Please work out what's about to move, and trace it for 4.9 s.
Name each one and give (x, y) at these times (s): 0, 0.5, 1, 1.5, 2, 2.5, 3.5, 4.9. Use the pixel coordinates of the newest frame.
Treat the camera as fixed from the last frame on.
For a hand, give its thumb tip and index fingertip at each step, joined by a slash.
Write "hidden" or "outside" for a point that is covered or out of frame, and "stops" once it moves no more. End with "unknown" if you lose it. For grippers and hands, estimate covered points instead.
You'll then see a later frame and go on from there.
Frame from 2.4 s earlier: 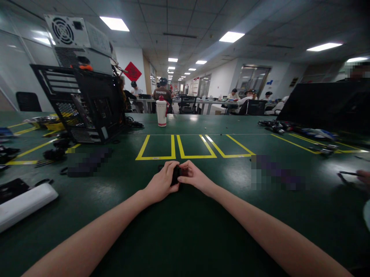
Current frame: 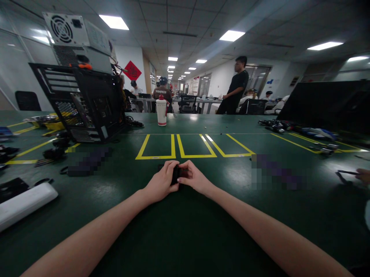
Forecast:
right hand: (179, 179)/(180, 169) (179, 176)/(179, 168) (180, 171)/(179, 167) (179, 172)/(179, 168) (179, 176)/(180, 169) (178, 179)/(179, 168) (179, 172)/(179, 166) (180, 173)/(180, 170)

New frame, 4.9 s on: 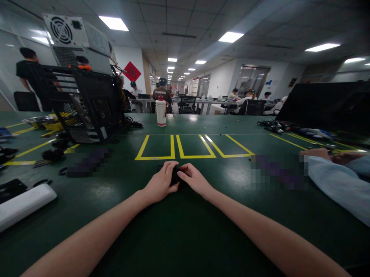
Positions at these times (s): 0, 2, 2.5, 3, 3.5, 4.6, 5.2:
black computer mouse: (175, 175) hidden hidden hidden (178, 160) (176, 171) (176, 171)
right hand: (179, 173)/(179, 170) outside/(134, 237) (213, 218)/(208, 199) (200, 199)/(195, 190) (184, 160)/(182, 162) (183, 175)/(180, 165) (182, 172)/(180, 165)

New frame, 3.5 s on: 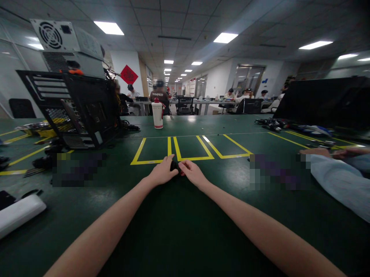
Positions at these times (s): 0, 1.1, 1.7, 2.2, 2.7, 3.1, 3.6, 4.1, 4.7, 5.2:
black computer mouse: (174, 164) (171, 176) stops
left hand: (177, 169)/(175, 156) (176, 185)/(177, 163) stops
right hand: (180, 163)/(178, 166) (179, 180)/(175, 169) (178, 177)/(175, 169) (177, 181)/(176, 170) (176, 177)/(176, 170) (177, 175)/(176, 169) (177, 177)/(176, 170) (176, 178)/(176, 169) (176, 175)/(176, 168) (176, 175)/(177, 169)

